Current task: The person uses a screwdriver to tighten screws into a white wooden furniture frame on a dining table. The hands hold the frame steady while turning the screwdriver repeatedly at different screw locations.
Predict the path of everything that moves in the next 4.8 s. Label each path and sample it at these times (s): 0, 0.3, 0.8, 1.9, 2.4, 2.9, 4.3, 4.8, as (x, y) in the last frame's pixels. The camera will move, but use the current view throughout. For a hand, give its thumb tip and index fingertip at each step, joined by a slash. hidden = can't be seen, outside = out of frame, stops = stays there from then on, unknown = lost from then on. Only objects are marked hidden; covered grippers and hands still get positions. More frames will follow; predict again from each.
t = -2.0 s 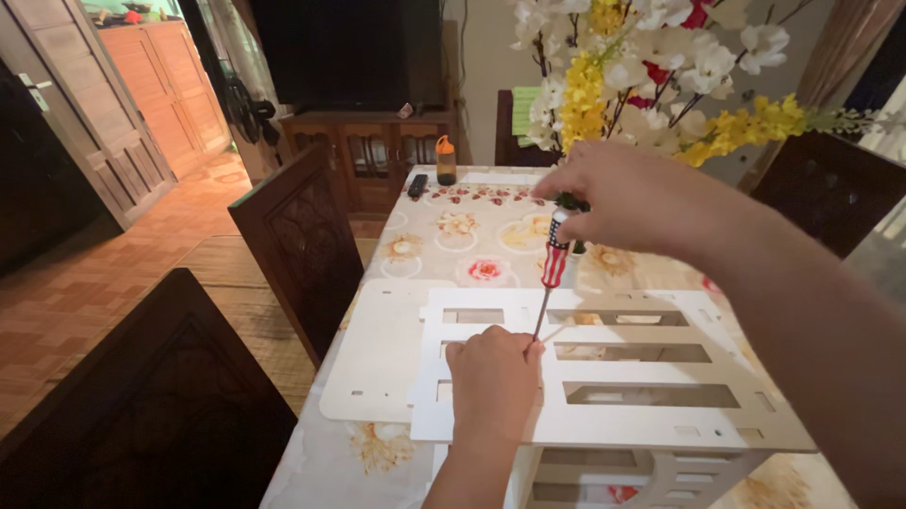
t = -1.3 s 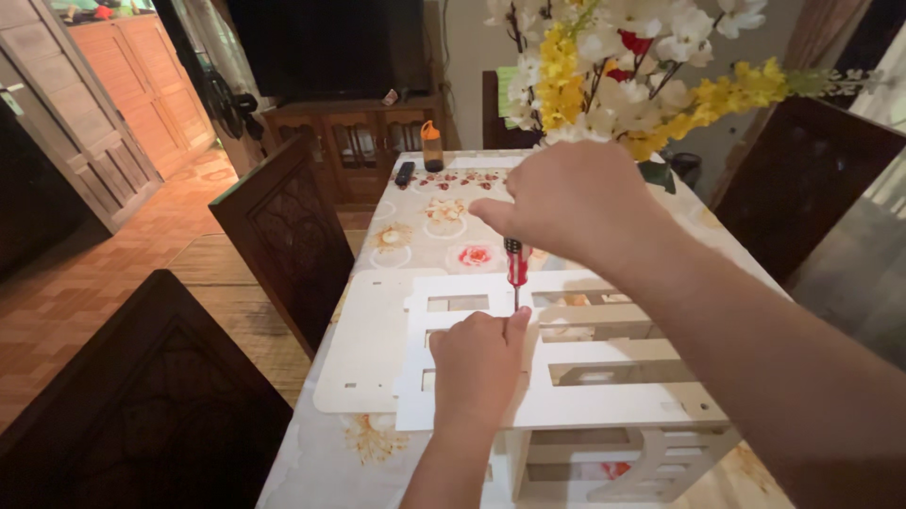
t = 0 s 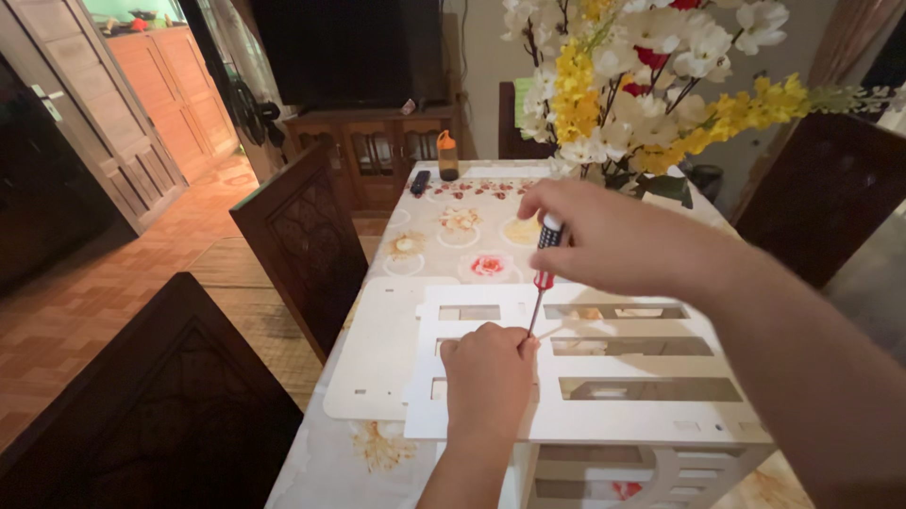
screwdriver with stars-and-stripes handle: (545, 273) (548, 280) (547, 296) (540, 305) (553, 298) (546, 300) (546, 294) (535, 309)
right hand: (530, 257)/(520, 219) (557, 251)/(537, 217) (520, 238)/(603, 277) (497, 282)/(541, 242) (525, 255)/(589, 265) (562, 321)/(533, 284) (520, 232)/(603, 284) (555, 302)/(535, 303)

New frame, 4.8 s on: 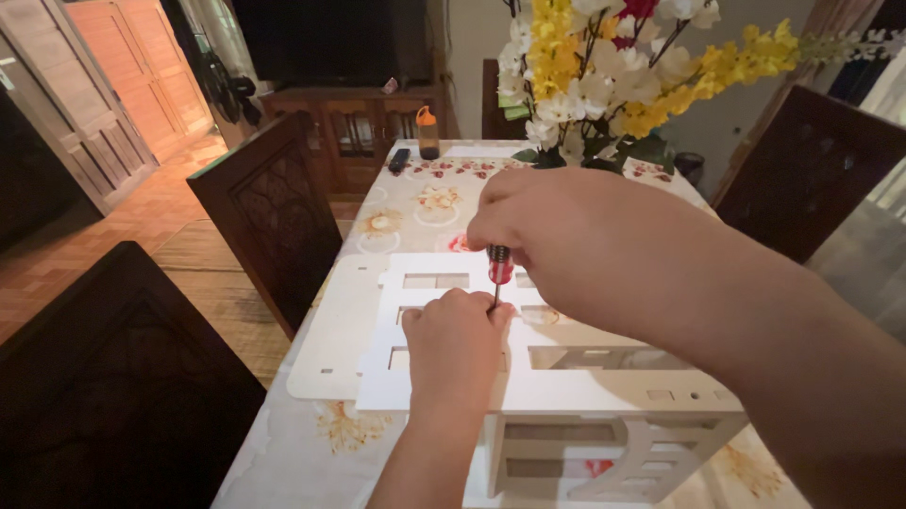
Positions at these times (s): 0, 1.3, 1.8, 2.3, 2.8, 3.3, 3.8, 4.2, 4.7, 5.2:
screwdriver with stars-and-stripes handle: (500, 269) (510, 258) (515, 249) (518, 247) (517, 252) (510, 274) (511, 273) (522, 258) stops
right hand: (521, 260)/(500, 263) (477, 201)/(545, 213) (544, 249)/(519, 215) (487, 189)/(549, 194) (545, 241)/(517, 203) (493, 175)/(561, 239) (526, 290)/(488, 242) (507, 187)/(594, 245) (539, 275)/(519, 197) (520, 192)/(609, 269)

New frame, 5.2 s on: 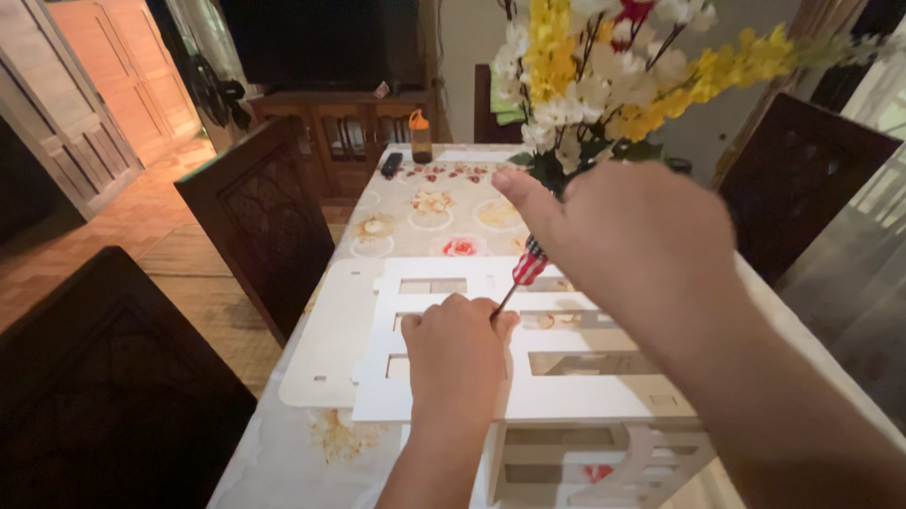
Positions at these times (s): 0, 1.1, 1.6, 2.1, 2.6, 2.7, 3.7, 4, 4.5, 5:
screwdriver with stars-and-stripes handle: (528, 267) (526, 285) (515, 290) (539, 277) (532, 289) (531, 277) (528, 281) (527, 285) (524, 289) (525, 271)
right hand: (521, 195)/(613, 274) (504, 236)/(605, 295) (566, 290)/(538, 289) (540, 212)/(609, 268) (586, 292)/(517, 278) (556, 260)/(545, 255) (522, 269)/(546, 236) (508, 216)/(584, 263) (546, 304)/(502, 265) (502, 203)/(579, 242)

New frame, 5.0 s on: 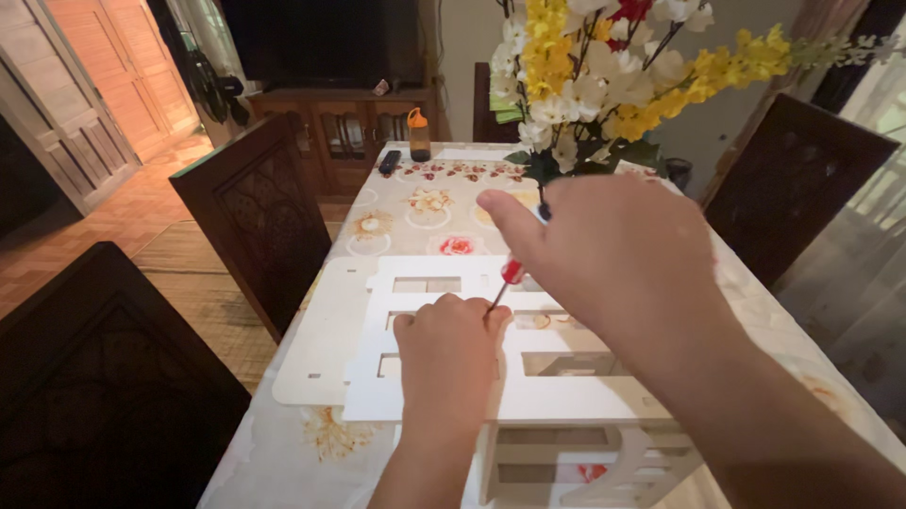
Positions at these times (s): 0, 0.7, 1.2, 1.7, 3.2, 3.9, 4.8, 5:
right hand: (489, 201)/(568, 241) (478, 207)/(541, 213) (536, 273)/(484, 182) (525, 237)/(562, 240) (484, 280)/(510, 204) (518, 232)/(624, 286) (479, 201)/(591, 247) (490, 193)/(605, 250)

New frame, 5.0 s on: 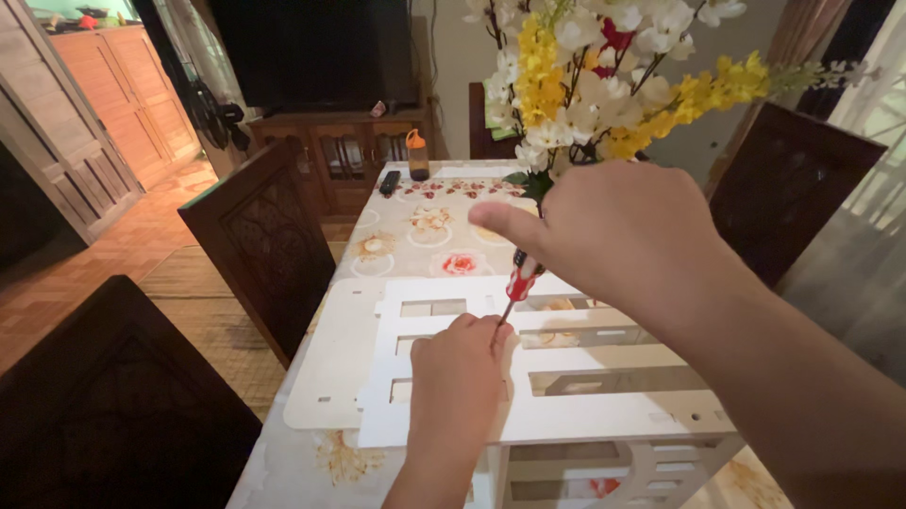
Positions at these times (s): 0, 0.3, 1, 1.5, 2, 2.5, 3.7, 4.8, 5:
screwdriver with stars-and-stripes handle: (520, 284) (516, 271) (516, 295) (518, 296) (500, 309) (512, 303) (517, 295) (518, 312) (520, 317)
right hand: (493, 225)/(604, 276) (522, 260)/(487, 214) (505, 213)/(593, 297) (533, 273)/(556, 271) (501, 283)/(472, 251) (518, 279)/(545, 268) (499, 242)/(570, 261) (496, 243)/(580, 297) (505, 266)/(591, 329)

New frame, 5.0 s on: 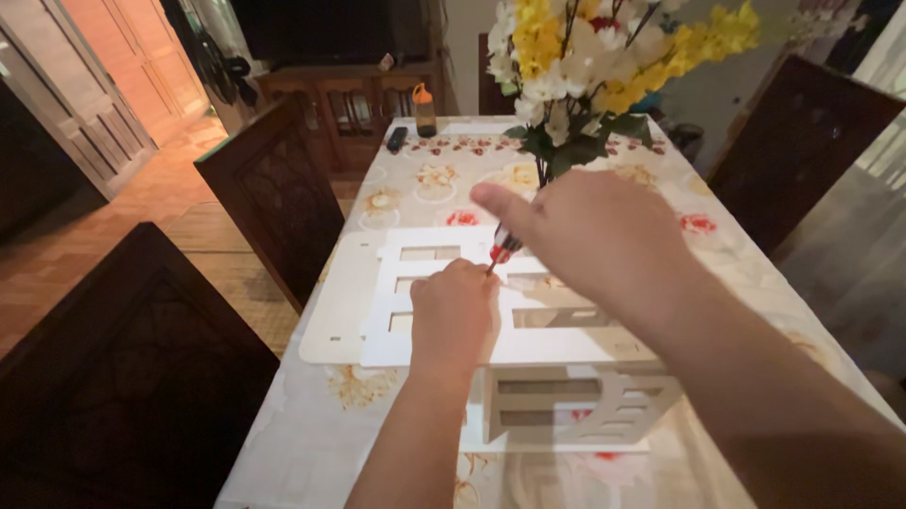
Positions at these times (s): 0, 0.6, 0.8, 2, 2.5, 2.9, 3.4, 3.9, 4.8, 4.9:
screwdriver with stars-and-stripes handle: (501, 252) (512, 260) (502, 263) (496, 239) (493, 227) (506, 225) (508, 225) (509, 232) (362, 507) outside
left hand: (495, 281)/(489, 287) (497, 284)/(490, 283) (490, 284)/(490, 283) (493, 278)/(487, 288) (488, 282)/(491, 286) (486, 281)/(489, 285) (492, 276)/(494, 276) (483, 275)/(488, 263) outside/(270, 495) outside
right hand: (488, 204)/(566, 264) (509, 222)/(576, 252) (482, 223)/(553, 277) (478, 234)/(478, 170) (479, 202)/(523, 201) (480, 186)/(533, 180) (500, 222)/(504, 156) (513, 229)/(514, 202) outside/(372, 480) outside

